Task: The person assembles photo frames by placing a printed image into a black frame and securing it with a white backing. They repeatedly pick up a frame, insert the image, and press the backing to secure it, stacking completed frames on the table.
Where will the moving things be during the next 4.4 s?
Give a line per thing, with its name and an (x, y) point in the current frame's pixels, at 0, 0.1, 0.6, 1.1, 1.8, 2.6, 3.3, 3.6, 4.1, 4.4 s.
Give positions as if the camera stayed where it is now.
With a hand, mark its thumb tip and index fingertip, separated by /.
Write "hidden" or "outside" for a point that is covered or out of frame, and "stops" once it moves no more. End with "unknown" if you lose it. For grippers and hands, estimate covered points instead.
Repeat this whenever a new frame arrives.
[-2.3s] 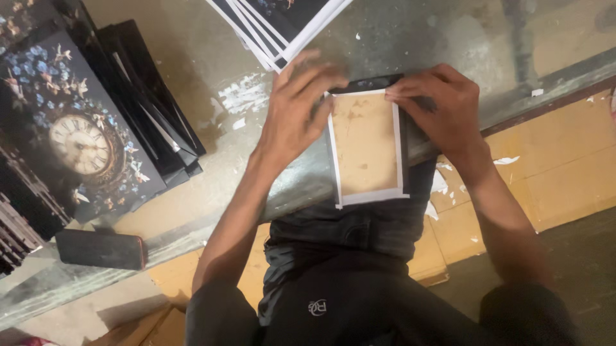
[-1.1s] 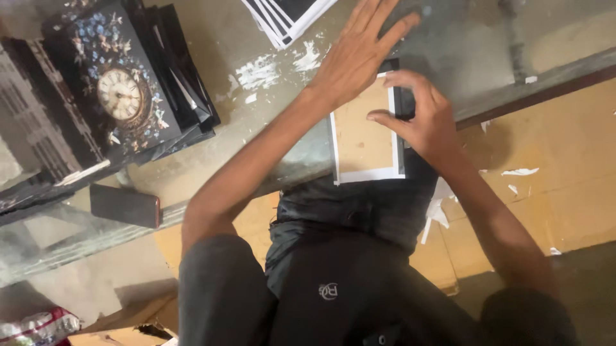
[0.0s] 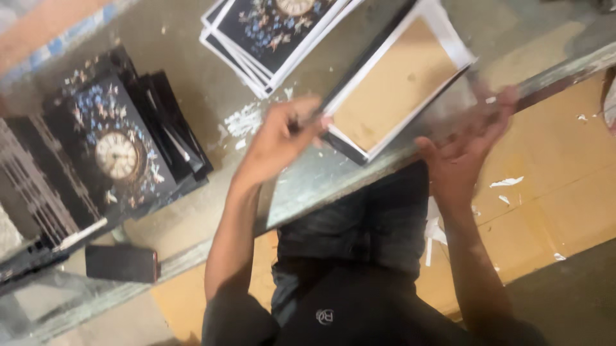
black paper-wrapped cardboard cover with stained tan back: (395, 83) (406, 118) (392, 142) (384, 144) (346, 153) (342, 160) (342, 156) (344, 157) (347, 160) (310, 146)
left hand: (329, 121)/(331, 122) (343, 161)/(349, 137) (357, 166)/(361, 128) (341, 108)/(359, 115) (317, 118)/(327, 108) (330, 156)/(337, 125) (357, 92)/(376, 60) (382, 74)/(385, 61) (367, 122)/(348, 109) (263, 172)/(259, 145)
right hand: (422, 144)/(500, 101) (428, 133)/(444, 94) (464, 110)/(431, 126) (449, 111)/(421, 120) (382, 115)/(376, 94) (350, 160)/(349, 117) (348, 160)/(361, 122) (356, 163)/(413, 108) (346, 188)/(398, 119) (365, 166)/(405, 114)

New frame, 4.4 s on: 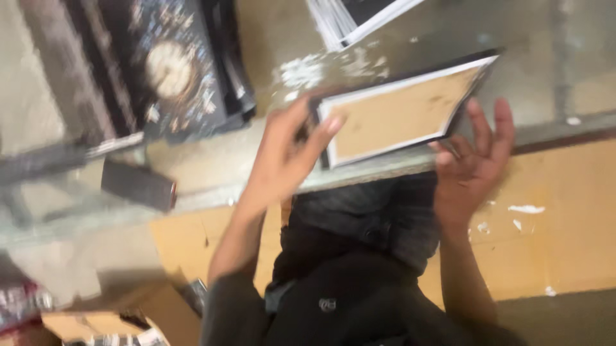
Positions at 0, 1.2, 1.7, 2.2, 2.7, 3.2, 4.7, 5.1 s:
black paper-wrapped cardboard cover with stained tan back: (399, 111) hidden hidden hidden (428, 115) (405, 133) (398, 133) (405, 126)
right hand: (441, 152)/(500, 113) (427, 85)/(444, 63) (433, 84)/(454, 59) (536, 70)/(577, 32) (473, 139)/(496, 90) (439, 113)/(446, 96) (400, 140)/(494, 97) (382, 173)/(417, 123)

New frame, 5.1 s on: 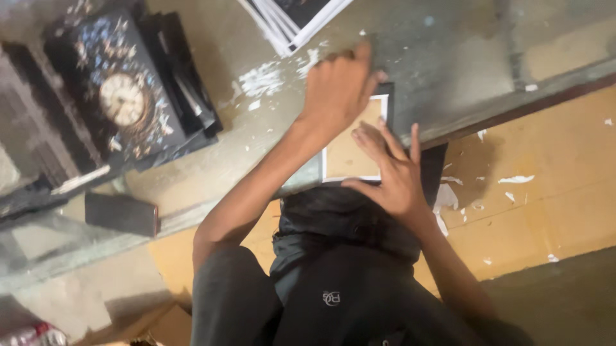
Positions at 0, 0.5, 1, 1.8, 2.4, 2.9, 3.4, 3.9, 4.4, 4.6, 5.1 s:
black paper-wrapped cardboard cover with stained tan back: (354, 136) (100, 93) (104, 92) (104, 83) stops
clock-print cardboard cover with white paper flaps: (298, 8) (298, 8) (298, 8) (298, 8) outside outside outside outside outside (412, 130) (360, 150)
left hand: (382, 74)/(365, 59) (140, 131)/(69, 116) (189, 108)/(124, 85) (357, 9)/outside outside outside outside outside outside (261, 35)/(282, 26) (330, 136)/(367, 101)
right hand: (346, 185)/(364, 132) (374, 143)/(425, 109) (368, 128)/(401, 86) (378, 120)/(399, 91) (379, 120)/(399, 95) (362, 13)/outside (366, 12)/outside (365, 13)/outside (429, 65)/outside (430, 137)/(425, 119) (387, 130)/(385, 110)

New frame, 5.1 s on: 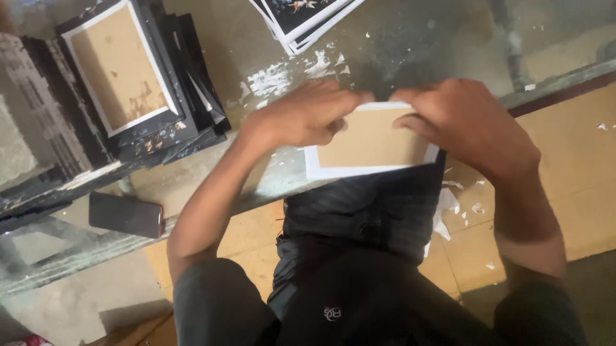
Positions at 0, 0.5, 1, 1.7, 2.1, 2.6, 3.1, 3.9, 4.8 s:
clock-print cardboard cover with white paper flaps: (371, 137) (371, 118) (374, 113) (416, 131) (419, 137) (449, 131) (418, 141) (405, 132) (396, 95)
left hand: (335, 130)/(372, 96) (335, 111)/(353, 81) (306, 105)/(310, 87) (382, 118)/(386, 110) (400, 97)/(396, 124) (396, 144)/(388, 153) (388, 88)/(403, 113) (346, 103)/(362, 91) (354, 87)/(377, 54)
right hand: (393, 124)/(390, 105) (392, 107)/(384, 88) (385, 121)/(442, 60) (418, 144)/(429, 120) (426, 150)/(437, 130) (457, 137)/(465, 118) (428, 151)/(434, 133) (429, 162)/(424, 152) (423, 79)/(413, 59)

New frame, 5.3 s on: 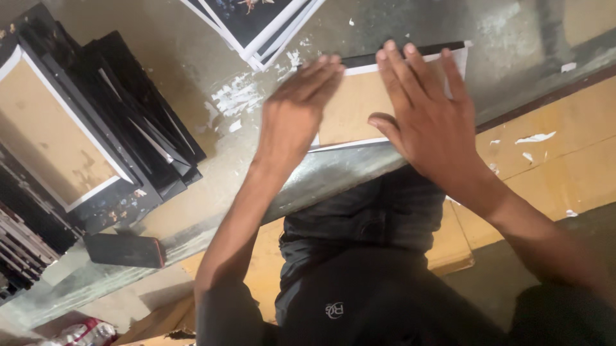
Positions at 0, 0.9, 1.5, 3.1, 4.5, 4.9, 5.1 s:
clock-print cardboard cover with white paper flaps: (375, 101) (409, 97) (423, 91) hidden hidden (455, 36) (396, 96)
left hand: (320, 92)/(336, 70) (373, 93)/(346, 39) (418, 57)/(375, 74) unknown
right hand: (367, 120)/(383, 55) (415, 127)/(504, 61) (426, 131)/(525, 73) (348, 109)/(351, 87) outside/(590, 38) (566, 114)/(533, 70) (470, 133)/(462, 115)

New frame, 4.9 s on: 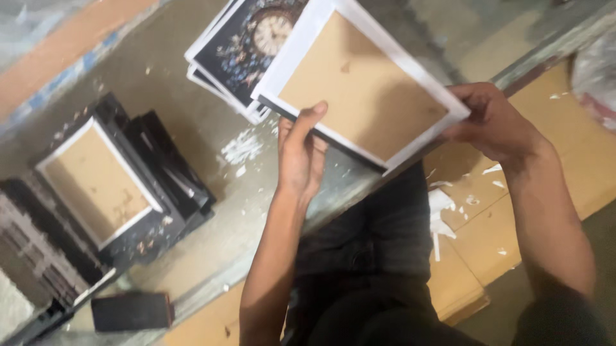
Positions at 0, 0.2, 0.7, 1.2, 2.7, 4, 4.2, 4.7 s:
clock-print cardboard cover with white paper flaps: (361, 88) (337, 137) (325, 168) (323, 155) (313, 165) (370, 154) (369, 150) (365, 155)
left hand: (324, 108)/(320, 103) (290, 154)/(288, 137) (294, 179)/(310, 138) (293, 173)/(303, 139) (301, 192)/(251, 159) (306, 123)/(335, 121) (312, 126)/(336, 124) (308, 123)/(342, 118)
right hand: (452, 126)/(426, 103) (401, 155)/(394, 143) (363, 153)/(352, 141) (342, 140)/(329, 125) (329, 178)/(367, 113) (397, 89)/(387, 106) (400, 90)/(392, 101) (394, 97)/(412, 86)

